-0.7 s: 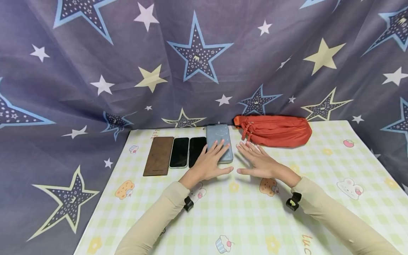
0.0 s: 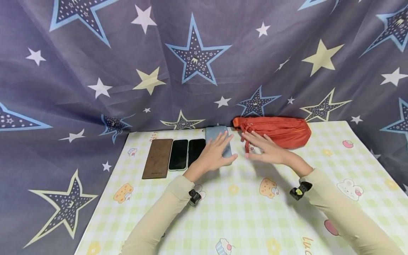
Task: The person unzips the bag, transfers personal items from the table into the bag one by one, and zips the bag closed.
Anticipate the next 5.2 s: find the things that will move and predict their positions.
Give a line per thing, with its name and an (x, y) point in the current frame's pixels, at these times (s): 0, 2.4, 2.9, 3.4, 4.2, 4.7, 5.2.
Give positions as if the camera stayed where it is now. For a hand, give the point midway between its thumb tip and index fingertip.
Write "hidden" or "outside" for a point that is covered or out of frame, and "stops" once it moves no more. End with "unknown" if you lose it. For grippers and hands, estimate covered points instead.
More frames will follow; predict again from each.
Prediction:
red-orange waist bag: (275, 132) (275, 133) (275, 135) (275, 137) (267, 128) (271, 127) (272, 134)
left hand: (230, 143) (232, 123) (235, 126) (237, 124) (227, 121) (226, 120) (224, 123)

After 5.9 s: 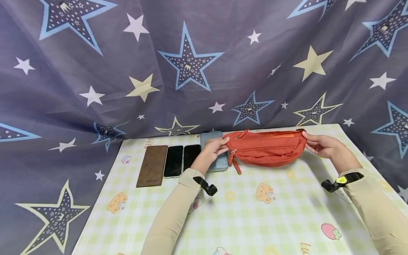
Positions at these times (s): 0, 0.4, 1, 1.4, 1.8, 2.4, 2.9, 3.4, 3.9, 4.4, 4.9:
red-orange waist bag: (266, 148) (266, 149) (262, 146) (260, 143) stops
right hand: (296, 134) (294, 135) (288, 131) (286, 129) (285, 125) (243, 118) (227, 140) (226, 148) (226, 150) (225, 148) (228, 147)

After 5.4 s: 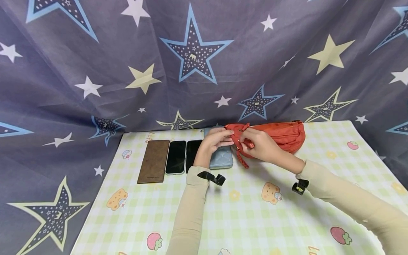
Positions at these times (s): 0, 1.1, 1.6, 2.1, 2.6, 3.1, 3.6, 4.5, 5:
right hand: (237, 143) (242, 142) (246, 140) (249, 138) (255, 137) (260, 137) (262, 135) (266, 126) (271, 126)

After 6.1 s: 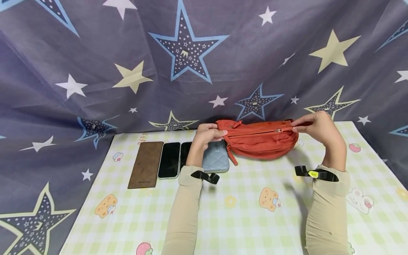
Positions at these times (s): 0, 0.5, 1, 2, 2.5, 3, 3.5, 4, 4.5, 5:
left hand: (219, 130) (218, 130) (217, 130) (217, 132) (217, 131) (215, 131) (223, 127) (241, 132) (246, 130) (246, 136)
right hand: (286, 127) (294, 127) (299, 127) (299, 131) (296, 132) (277, 121) (261, 125) (256, 128) (254, 139) (255, 139)

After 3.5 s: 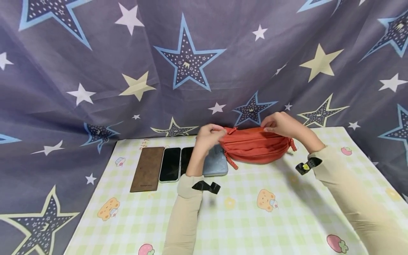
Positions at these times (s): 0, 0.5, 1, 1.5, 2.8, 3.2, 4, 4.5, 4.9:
red-orange waist bag: (256, 145) (255, 146) (254, 145) (255, 145) (255, 154) (252, 156) stops
left hand: (222, 132) (238, 136) (243, 134) (244, 140) (240, 145) (232, 152) (235, 147) (229, 148) (232, 149)
right hand: (257, 129) (252, 132) (251, 142) (252, 143) (256, 132) (254, 135) (252, 141) (248, 133) (248, 137)

